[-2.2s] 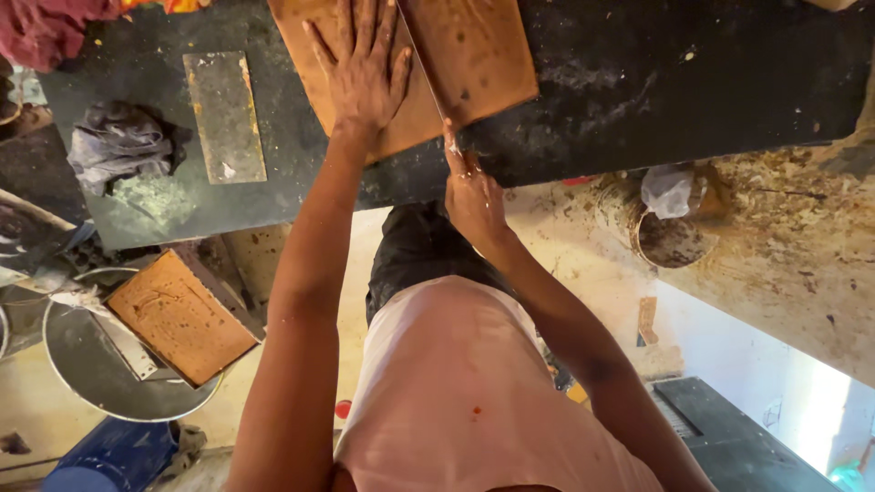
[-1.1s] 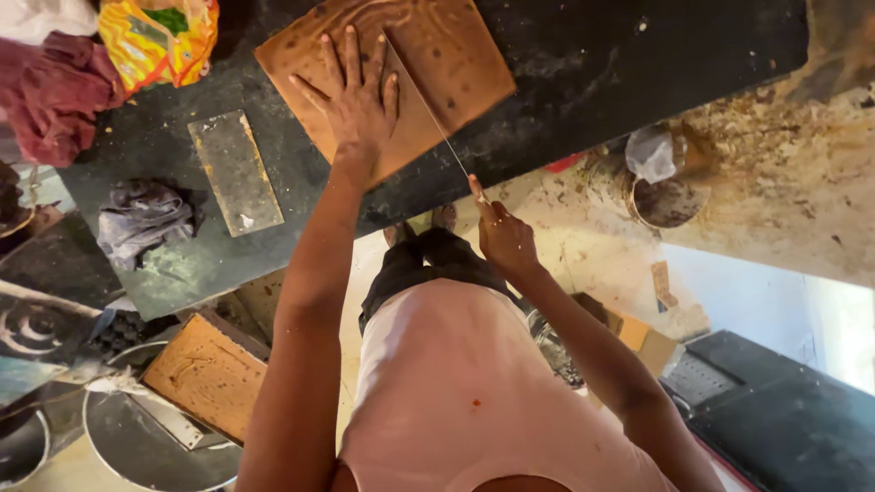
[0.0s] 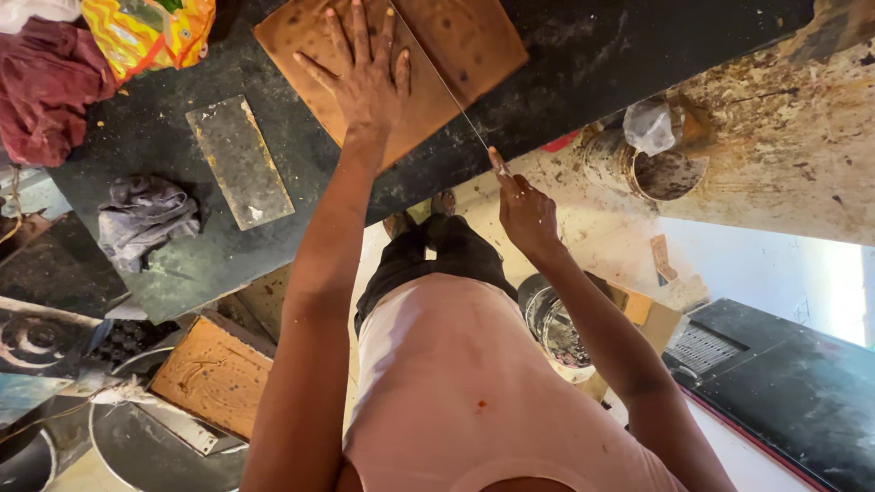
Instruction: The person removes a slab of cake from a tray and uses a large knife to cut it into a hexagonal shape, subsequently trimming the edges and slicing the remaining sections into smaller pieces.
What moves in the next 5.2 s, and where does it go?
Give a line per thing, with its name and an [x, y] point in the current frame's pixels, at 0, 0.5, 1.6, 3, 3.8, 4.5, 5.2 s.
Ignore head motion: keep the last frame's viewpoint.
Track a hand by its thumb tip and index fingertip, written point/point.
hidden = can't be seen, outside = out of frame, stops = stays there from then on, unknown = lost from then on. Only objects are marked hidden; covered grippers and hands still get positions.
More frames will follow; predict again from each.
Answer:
long knife with wooden handle: [458, 104] [455, 104] [462, 107] [522, 76] [489, 82] [452, 114] [452, 109]
large brown cake slab: [392, 57] [392, 57] [392, 57] [395, 51] [459, 21] [516, 43] [516, 43]
left hand: [402, 53]/[387, 10] [399, 51]/[382, 8] [403, 45]/[382, 16] [338, 180]/[384, 122] [395, 31]/outside [402, 7]/outside [402, 7]/outside
right hand: [504, 191]/[496, 154] [499, 187]/[491, 148] [511, 188]/[497, 148] [505, 143]/[505, 121] [492, 190]/[510, 148] [460, 207]/[464, 159] [461, 203]/[463, 157]

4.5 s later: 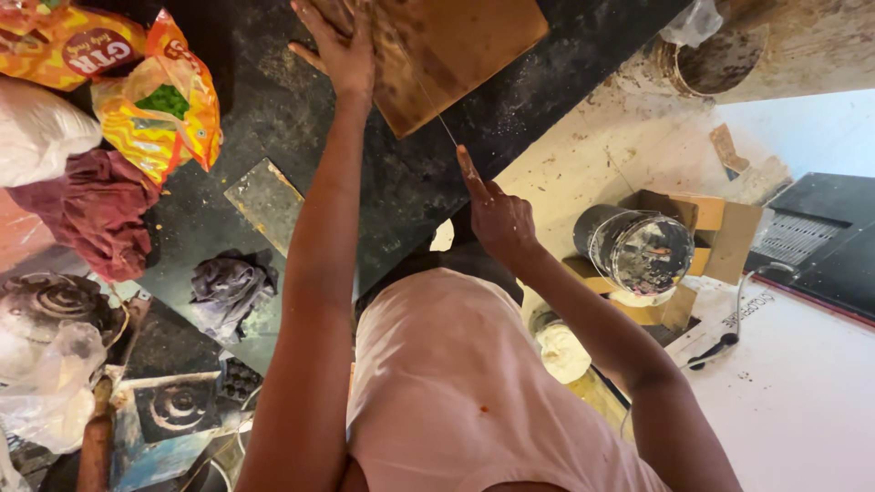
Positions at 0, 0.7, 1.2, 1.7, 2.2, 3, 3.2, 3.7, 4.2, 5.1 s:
long knife with wooden handle: [435, 109] [437, 100] [437, 96] [439, 95] [431, 88] [427, 92] [441, 108] [512, 192] outside outside
large brown cake slab: [440, 48] [440, 48] [440, 48] [440, 48] [440, 48] [440, 48] [440, 48] [440, 48] [408, 2] [418, 127]
left hand: [359, 8]/outside [358, 9]/outside [355, 8]/outside [355, 7]/outside [354, 5]/outside [355, 0]/outside outside [404, 57]/[346, 28] [423, 93]/[427, 85] [362, 281]/[361, 216]
right hand: [480, 196]/[464, 149] [480, 191]/[463, 146] [477, 190]/[462, 144] [478, 190]/[462, 140] [478, 189]/[463, 142] [476, 188]/[460, 139] [478, 193]/[465, 143] [559, 262]/[554, 241] [554, 19]/outside [500, 164]/[468, 112]

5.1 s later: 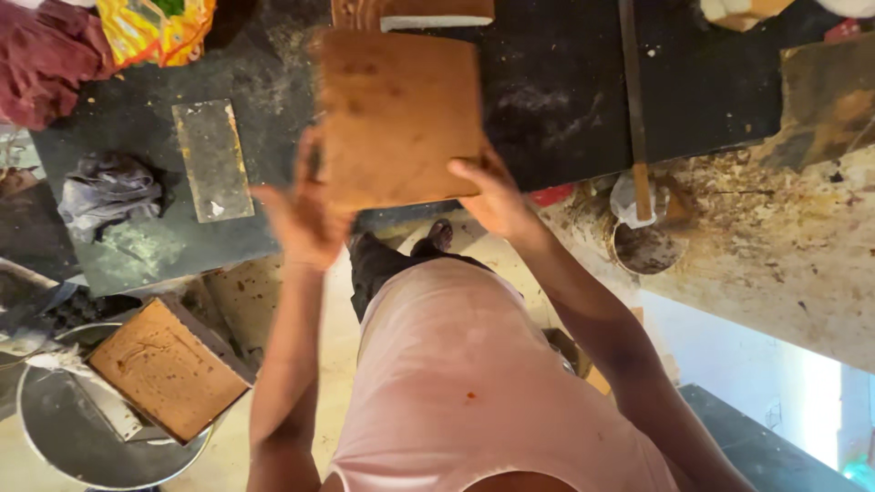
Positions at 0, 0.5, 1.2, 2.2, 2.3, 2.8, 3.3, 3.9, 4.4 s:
long knife with wooden handle: [633, 96] [633, 96] [647, 73] [341, 71] [341, 78] [333, 68] [367, 100] [527, 54] [529, 23]
large brown cake slab: [399, 120] [238, 142] [158, 154] stops
wrinkled brown cake section: [417, 11] [417, 11] outside [335, 36] [332, 49] stops
narrow brown cake strip: hidden hidden hidden [250, 112] [253, 111] [253, 111] [253, 111] [321, 96] [326, 88]
left hand: [275, 186]/[311, 141] [185, 146]/[120, 119] outside [310, 70]/[273, 37] [318, 57]/[294, 37] [321, 46]/[313, 42] [321, 44]/[300, 33] [310, 59]/[243, 56] [323, 71]/[258, 53]
right hand: [449, 167]/[447, 120] [337, 143]/[346, 115] [639, 166]/[664, 140] [440, 166]/[414, 124] [437, 166]/[409, 123] [430, 159]/[396, 110] [452, 180]/[419, 143] [567, 149]/[568, 118] [548, 102]/[553, 67]

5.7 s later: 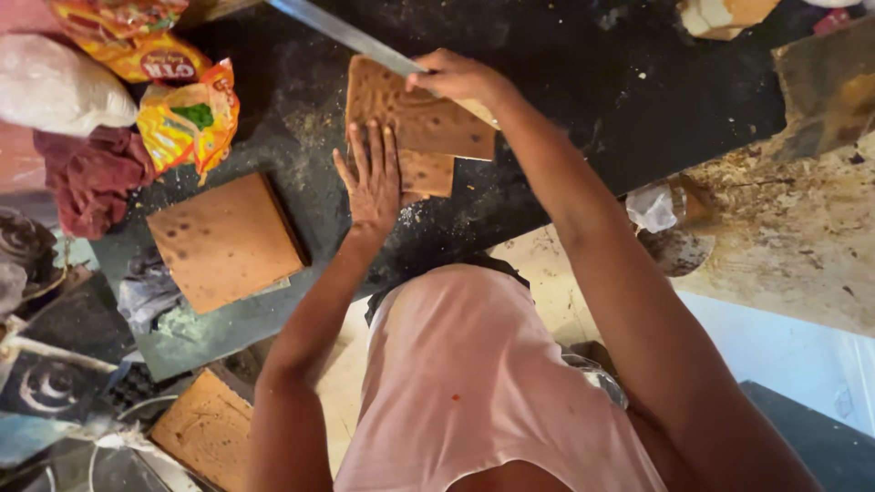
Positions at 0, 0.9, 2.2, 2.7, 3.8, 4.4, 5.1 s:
long knife with wooden handle: [372, 49] [464, 149] [462, 157] [465, 159] [513, 130] [516, 136] [531, 160]
wrinkled brown cake section: [417, 120] [424, 107] [424, 107] [424, 107] [424, 107] [383, 132] [387, 132]
narrow brown cake strip: [413, 174] [438, 157] [438, 157] [438, 157] [438, 157] [437, 115] [449, 125]
left hand: [416, 200]/[389, 128] [445, 133]/[433, 103] [452, 127]/[446, 96] [453, 127]/[448, 95] [400, 62]/[390, 37] [352, 162]/[349, 155] [456, 170]/[454, 119]
right hand: [412, 81]/[412, 86] [464, 229]/[476, 180] [475, 245]/[476, 200] [476, 234]/[478, 189] [498, 197]/[519, 163] [443, 119]/[450, 93] [557, 225]/[567, 191]

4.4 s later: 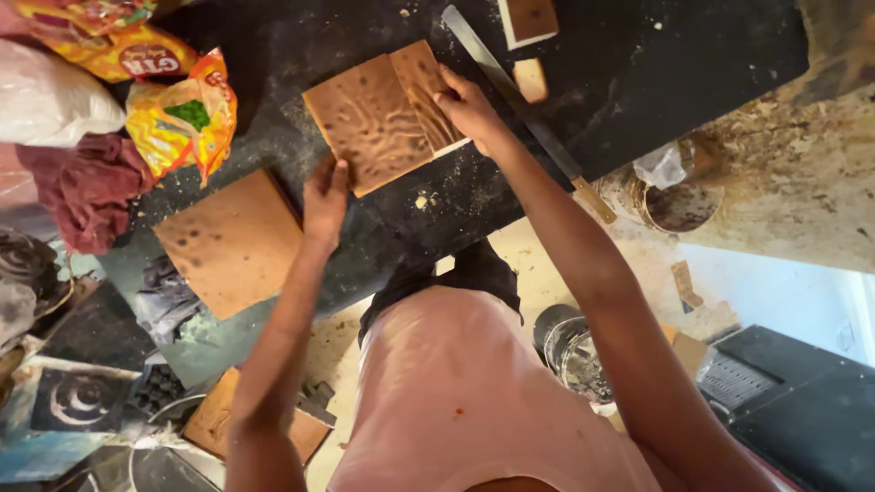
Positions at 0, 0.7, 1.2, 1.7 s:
long knife with wooden handle: [520, 107] [538, 130] [465, 137] [459, 144]
narrow brown cake strip: [429, 96] [443, 110] stops
left hand: [343, 160]/[339, 149] [456, 155]/[448, 99] [453, 139]/[420, 85] [444, 126]/[418, 74]
right hand: [438, 97]/[442, 64] [570, 203]/[580, 165] [490, 229]/[495, 191] [489, 226]/[486, 185]

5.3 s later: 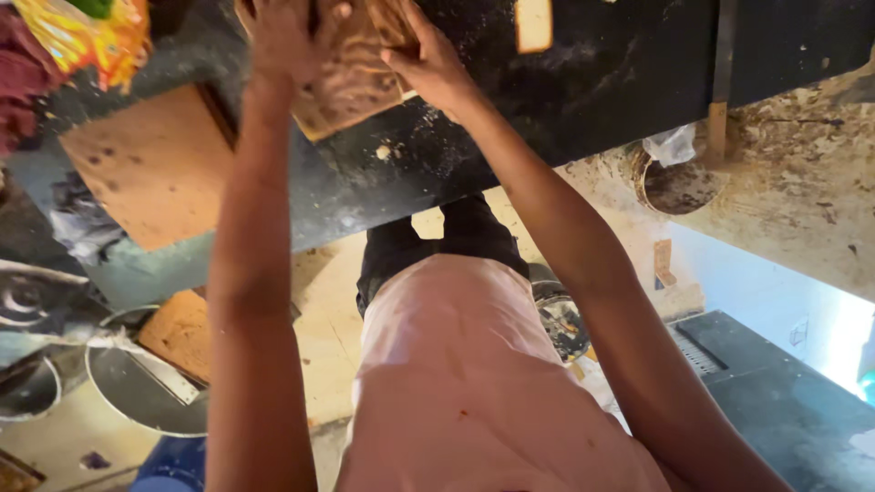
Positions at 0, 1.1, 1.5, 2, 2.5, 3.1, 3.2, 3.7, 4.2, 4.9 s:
long knife with wooden handle: [723, 66] [723, 66] [723, 66] [723, 66] [662, 114] [413, 103] [411, 103] [410, 111] [417, 88] [450, 97]
wrinkled brown cake section: [349, 61] [402, 60] [402, 55] [381, 52] stops
narrow brown cake strip: hidden [326, 53] [337, 53] [308, 48] stops
left hand: [337, 12]/outside [321, 43]/[323, 39] [349, 42]/[316, 2] [380, 58]/[377, 13] [396, 57]/[389, 4] [417, 40]/[405, 2] [416, 39]/[405, 2] [418, 37]/outside [420, 37]/outside outside
right hand: [385, 53]/outside [444, 65]/[474, 28] [435, 71]/[463, 22] [587, 69]/[621, 50] [629, 174]/[658, 155] [428, 206]/[430, 189] [428, 206]/[429, 188] [442, 217]/[445, 174] [440, 198]/[444, 162] [493, 140]/[517, 106]

